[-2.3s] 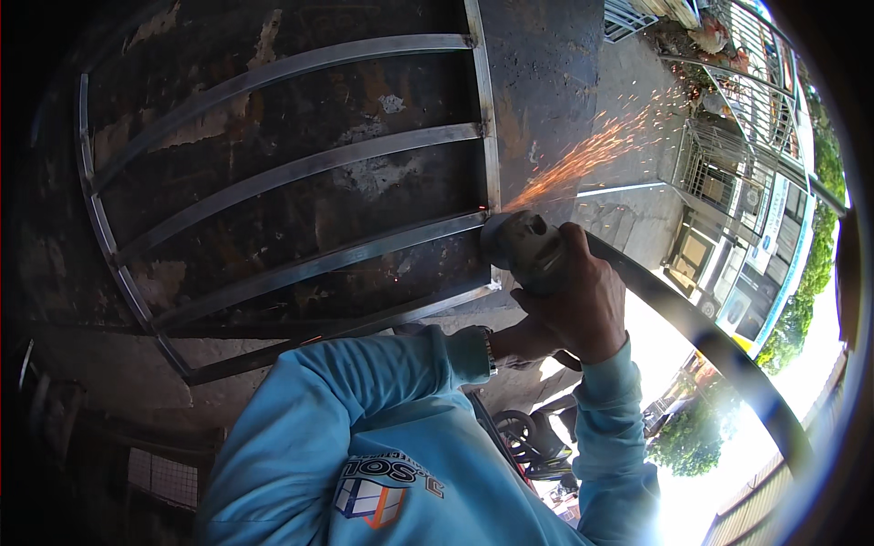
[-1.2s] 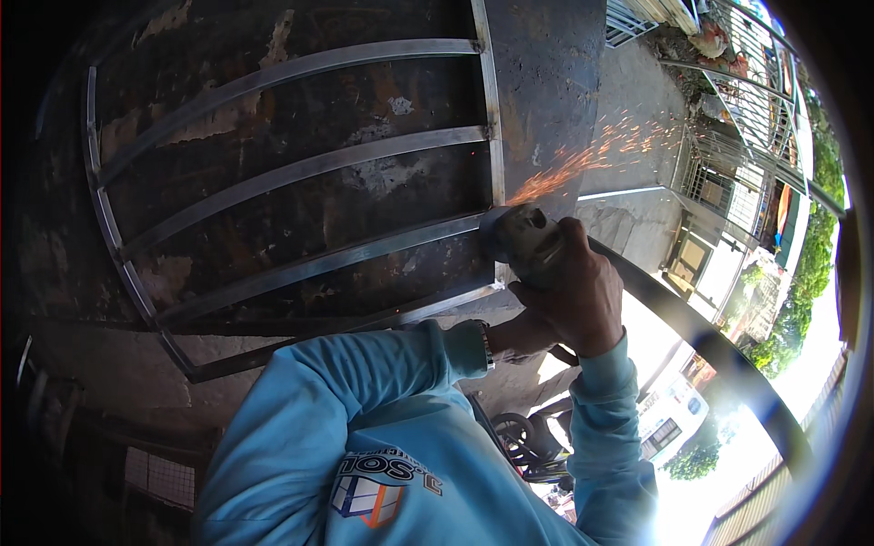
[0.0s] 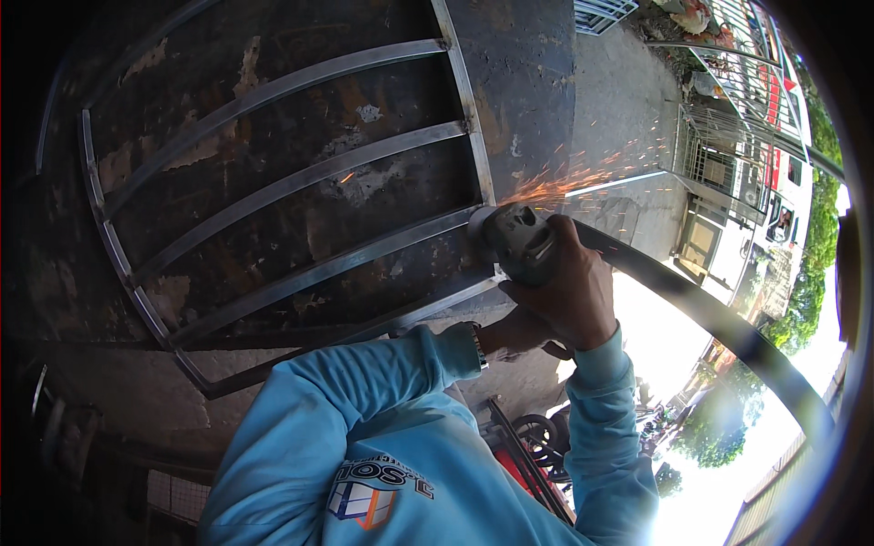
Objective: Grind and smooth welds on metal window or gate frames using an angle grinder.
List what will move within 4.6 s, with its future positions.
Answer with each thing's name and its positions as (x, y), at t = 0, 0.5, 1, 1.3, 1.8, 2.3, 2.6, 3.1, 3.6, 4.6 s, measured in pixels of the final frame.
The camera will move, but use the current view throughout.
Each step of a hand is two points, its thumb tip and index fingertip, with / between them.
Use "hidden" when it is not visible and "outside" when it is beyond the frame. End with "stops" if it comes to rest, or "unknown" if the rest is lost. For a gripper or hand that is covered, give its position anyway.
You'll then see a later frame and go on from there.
green and silver angle grinder: (527, 251) (531, 249) (541, 265) (571, 297) (590, 321) (607, 350) (600, 353) (572, 368) (572, 327) (563, 299)
welded steel frame with three crossbars: (289, 183) (289, 183) (289, 183) (289, 183) (263, 187) (298, 201) (355, 174) (407, 202) (384, 205) (384, 205)
left hand: (580, 315)/(578, 275) (582, 323)/(590, 304) (589, 326)/(595, 312) (506, 334)/(499, 313) (315, 307)/(331, 315) (279, 337)/(281, 332) (288, 319)/(285, 324) (361, 239)/(346, 217) (492, 334)/(482, 320) (597, 372)/(599, 340)
right hand: (513, 280)/(546, 228) (520, 280)/(552, 224) (532, 304)/(563, 253) (561, 291)/(569, 253) (609, 316)/(586, 277) (629, 358)/(608, 316) (621, 361)/(600, 322) (580, 372)/(575, 326) (552, 346)/(586, 309) (556, 324)/(582, 277)

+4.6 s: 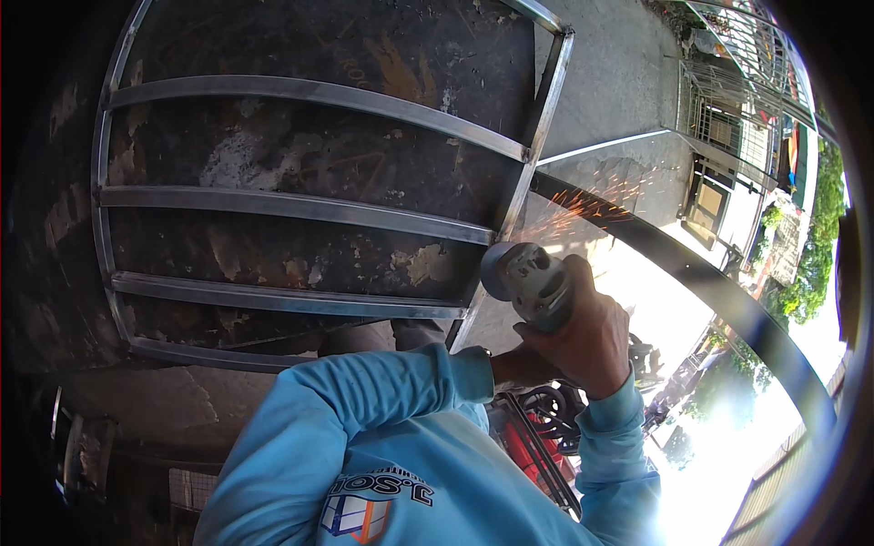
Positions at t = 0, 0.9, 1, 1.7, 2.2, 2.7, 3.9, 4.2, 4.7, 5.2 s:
green and silver angle grinder: (541, 292) (540, 285) (539, 280) (541, 279) (540, 296) (539, 292) (546, 279) (547, 284) (574, 207) (576, 209)
right hand: (528, 326)/(561, 267) (528, 324)/(565, 267) (525, 315)/(562, 256) (522, 318)/(560, 258) (523, 331)/(560, 275) (524, 327)/(559, 273) (525, 316)/(567, 263) (528, 321)/(569, 265) (563, 241)/(596, 176) (565, 239)/(597, 177)

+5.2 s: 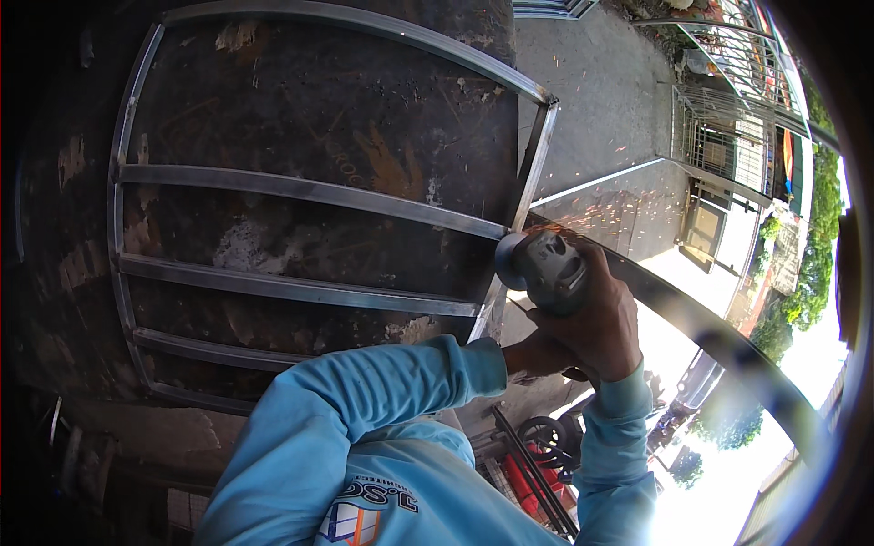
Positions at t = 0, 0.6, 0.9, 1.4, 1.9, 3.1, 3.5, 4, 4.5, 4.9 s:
green and silver angle grinder: (554, 276) (554, 269) (552, 268) (549, 283) (554, 282) (549, 275) (536, 295) (575, 394) (575, 402) (587, 389)
welded steel frame with three crossbars: (300, 273) (300, 273) (300, 273) (300, 273) (300, 273) (300, 273) (300, 273) (300, 252) (242, 257) (226, 287)
left hand: (600, 348)/(604, 323) (597, 344)/(599, 316) (592, 356)/(594, 326) (590, 368)/(592, 334) (593, 368)/(598, 320) (595, 363)/(596, 321) (583, 382)/(585, 357) (464, 358)/(462, 329) (369, 379)/(366, 355) (310, 431)/(311, 413)
right hand: (541, 309)/(572, 250) (539, 304)/(573, 245) (537, 308)/(571, 249) (535, 318)/(571, 262) (539, 316)/(574, 257) (535, 306)/(573, 243) (529, 334)/(567, 273) (576, 395)/(580, 355) (598, 407)/(574, 370) (611, 402)/(591, 354)

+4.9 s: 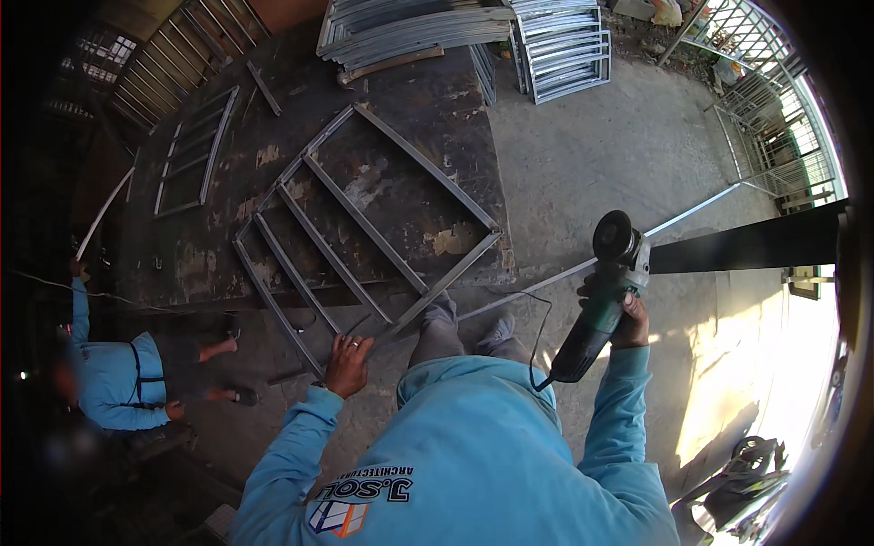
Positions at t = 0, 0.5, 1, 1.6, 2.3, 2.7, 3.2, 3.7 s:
green and silver angle grinder: (602, 298) (558, 268) (537, 262) (543, 268) stops
left hand: (365, 365)/(371, 340) (561, 354)/(566, 313) (586, 310)/(600, 296) (582, 309)/(596, 303) (585, 320)/(598, 317) (586, 316)/(599, 316) (588, 317)/(601, 319) (576, 330)/(593, 335)
right hand: (626, 297)/(600, 266) (541, 288)/(570, 252) (524, 278)/(545, 243) (524, 281)/(549, 246) (523, 282)/(547, 249) (522, 279)/(545, 243) (523, 278)/(547, 245) (526, 280)/(553, 249)

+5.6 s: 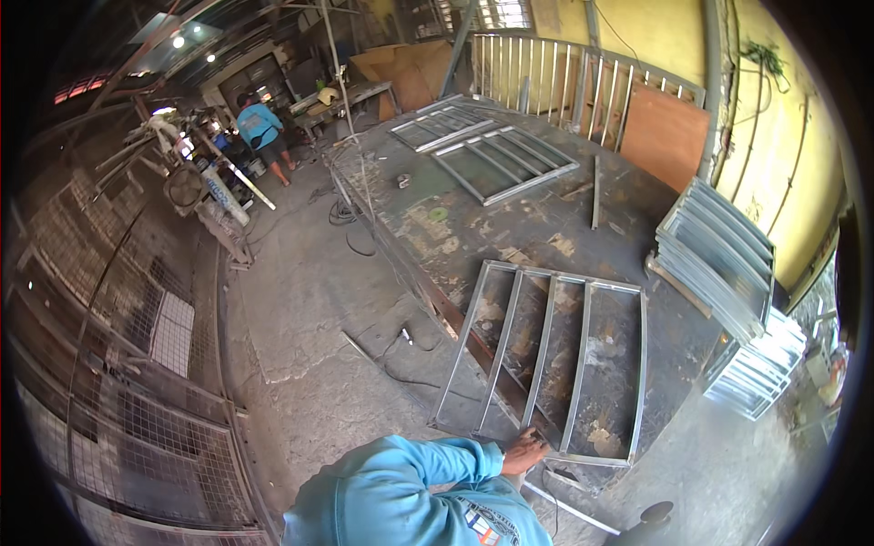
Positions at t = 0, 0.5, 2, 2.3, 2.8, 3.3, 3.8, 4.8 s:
green and silver angle grinder: (645, 532) outside outside outside outside outside outside outside
welded steel frame with three crossbars: (546, 355) (539, 349) (539, 355) (543, 354) (547, 355) (544, 352) (546, 382) (584, 370)
left hand: (533, 454)/(545, 444) (521, 443)/(526, 435) (532, 454)/(540, 442) (540, 453)/(538, 442) (545, 450)/(538, 437) (548, 455)/(536, 441) (520, 492)/(506, 475) (569, 441)/(581, 428)
right hand: (649, 534)/(645, 524) outside/(626, 535) outside/(617, 540) outside/(617, 539) outside/(614, 545) outside outside/(619, 542) outside

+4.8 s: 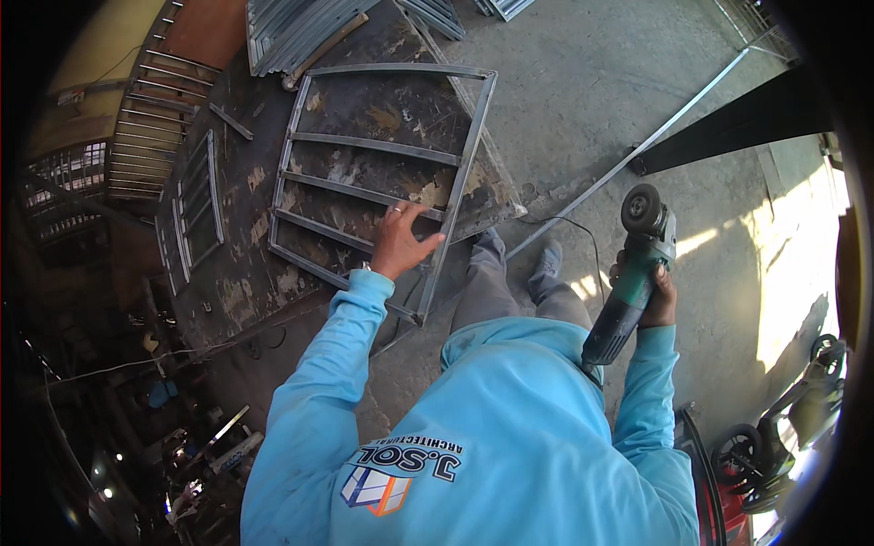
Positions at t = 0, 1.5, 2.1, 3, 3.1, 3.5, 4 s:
green and silver angle grinder: (632, 280) (576, 240) (550, 191) (541, 185) stops
welded steel frame with three crossbars: (366, 191) (389, 192) (411, 177) (418, 170) stops
left hand: (437, 233)/(427, 213) (455, 176)/(461, 158) (464, 152)/(453, 125) (458, 155)/(450, 123) (458, 155)/(450, 122) (453, 154)/(447, 122) (450, 155)/(444, 122)
right hand: (661, 269)/(628, 240) (564, 227)/(585, 208) (529, 193)/(560, 170) (526, 184)/(546, 168) (526, 193)/(545, 175) (524, 185)/(543, 168) (524, 194)/(542, 174)

